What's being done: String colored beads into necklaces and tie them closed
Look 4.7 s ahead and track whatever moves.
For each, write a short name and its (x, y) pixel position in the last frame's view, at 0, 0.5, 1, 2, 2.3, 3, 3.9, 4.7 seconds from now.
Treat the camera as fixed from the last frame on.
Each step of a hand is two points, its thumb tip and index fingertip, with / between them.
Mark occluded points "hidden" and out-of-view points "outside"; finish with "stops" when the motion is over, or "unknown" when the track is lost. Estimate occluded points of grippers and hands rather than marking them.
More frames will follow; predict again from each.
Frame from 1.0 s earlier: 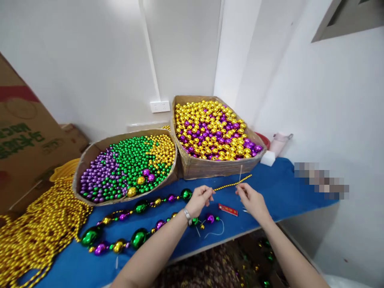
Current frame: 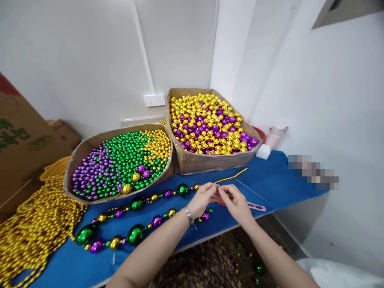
green, purple and gold bead necklace: (138, 232) (155, 218) (152, 221) (133, 236) (132, 237) (123, 244) (127, 214) (134, 213)
white thread: (218, 188) (227, 182) hidden hidden hidden hidden (244, 184) (244, 184)
left hand: (217, 184)/(219, 189) (218, 188)/(215, 193) (210, 185)/(210, 189) (199, 184)/(199, 189) (208, 194)/(208, 198) (208, 189)/(206, 191) unknown
right hand: (221, 190)/(219, 192) (237, 171)/(236, 170) (243, 166)/(244, 165) (209, 186)/(197, 176) (201, 187)/(191, 178) (216, 145)/(223, 157) (177, 190)/(173, 184) (204, 191)/(196, 195)

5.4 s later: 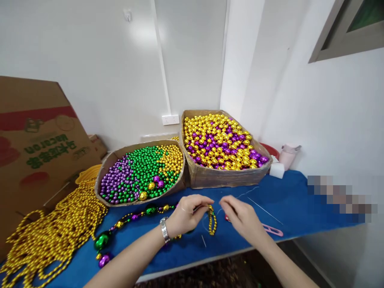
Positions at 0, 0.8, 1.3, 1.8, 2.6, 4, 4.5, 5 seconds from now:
green, purple and gold bead necklace: (152, 213) (151, 214) (152, 212) (163, 239) (171, 237) (187, 243) (190, 250) (190, 249)
left hand: (208, 207)/(214, 203) (191, 205)/(190, 214) (194, 198)/(194, 204) (201, 183)/(201, 190) (167, 123)/(164, 139) (203, 187)/(202, 196) (197, 192)/(195, 200) (199, 208)/(199, 215)
right hand: (217, 208)/(213, 211) (213, 211)/(216, 219) (234, 197)/(229, 205) (211, 198)/(212, 205) (204, 145)/(215, 151) (210, 204)/(205, 192) (204, 221)/(198, 208) (202, 205)/(199, 204)

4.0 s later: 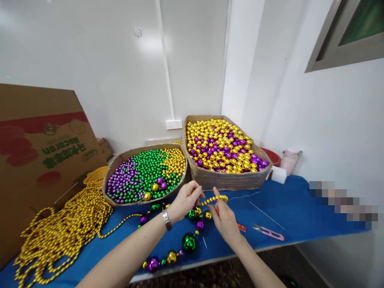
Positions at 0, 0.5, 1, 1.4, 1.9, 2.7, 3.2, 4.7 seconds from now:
green, purple and gold bead necklace: (188, 240) (191, 248) (191, 245) (189, 245) (190, 245) (190, 245) stops
left hand: (204, 188)/(203, 196) (198, 193)/(196, 201) (201, 208)/(200, 214) (191, 201)/(190, 209) (195, 207)/(194, 206) (190, 211)/(196, 215) (190, 219)/(200, 212) (183, 207)/(188, 212)
right hand: (211, 205)/(206, 193) (205, 221)/(200, 209) (203, 205)/(200, 204) (207, 198)/(206, 201) (200, 203)/(199, 207) (198, 208)/(199, 215) (199, 206)/(205, 217) (213, 210)/(211, 213)

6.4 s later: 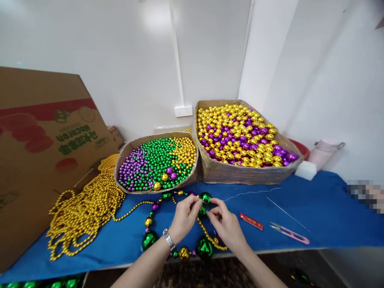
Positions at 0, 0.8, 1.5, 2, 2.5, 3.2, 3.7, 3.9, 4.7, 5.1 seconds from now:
pink thread snips: (290, 233) (290, 233) (290, 233) (290, 233) (290, 233) (290, 233) (290, 233) (290, 233) (253, 218) (230, 217)
left hand: (202, 201)/(202, 207) (212, 210)/(208, 220) (204, 200)/(203, 207) (204, 200)/(204, 208) (190, 202)/(190, 211) (203, 203)/(203, 210) (220, 222)/(223, 207) (216, 224)/(226, 210) (216, 218)/(222, 204) (217, 219)/(224, 204)
right hand: (209, 210)/(209, 201) (207, 192)/(203, 192) (210, 211)/(205, 211) (208, 209)/(206, 213) (232, 197)/(230, 202) (209, 214)/(211, 211) (226, 192)/(223, 198) (236, 185)/(230, 191) (258, 219)/(252, 218) (227, 218)/(227, 225)

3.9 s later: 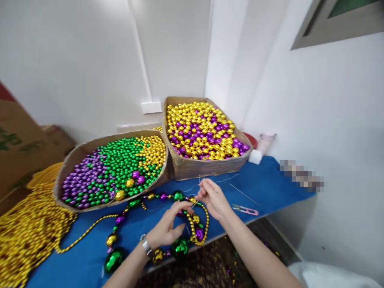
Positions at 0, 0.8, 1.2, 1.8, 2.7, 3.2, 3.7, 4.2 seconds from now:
pink thread snips: (246, 210) (220, 208) (200, 212) (233, 205) (239, 205) stops
red lighter: (219, 213) (219, 213) (219, 213) (219, 213) (198, 207) (199, 207) (205, 208) (220, 191)
left hand: (187, 223)/(195, 207) (187, 216)/(192, 201) (188, 218)/(194, 201) (185, 216)/(189, 194) (189, 216)/(189, 193) (189, 216)/(189, 193) (186, 206)/(189, 184) (182, 183)/(181, 156)
right hand: (203, 180)/(199, 187) (224, 207)/(219, 207) (197, 214)/(198, 220) (231, 204)/(230, 203) (194, 205)/(200, 215) (192, 206)/(198, 212) (198, 211)/(199, 205) (212, 193)/(211, 188)

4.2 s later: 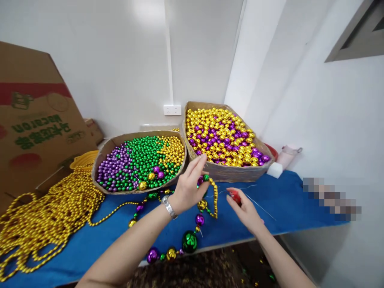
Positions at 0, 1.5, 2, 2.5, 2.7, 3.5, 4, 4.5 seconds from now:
green, purple and gold bead necklace: (190, 238) hidden outside hidden hidden hidden hidden hidden
red lighter: (235, 197) (240, 207) stops
white thread: (243, 188) (243, 188) (243, 188) (243, 188) (243, 188) (213, 206) (200, 188) (207, 190)

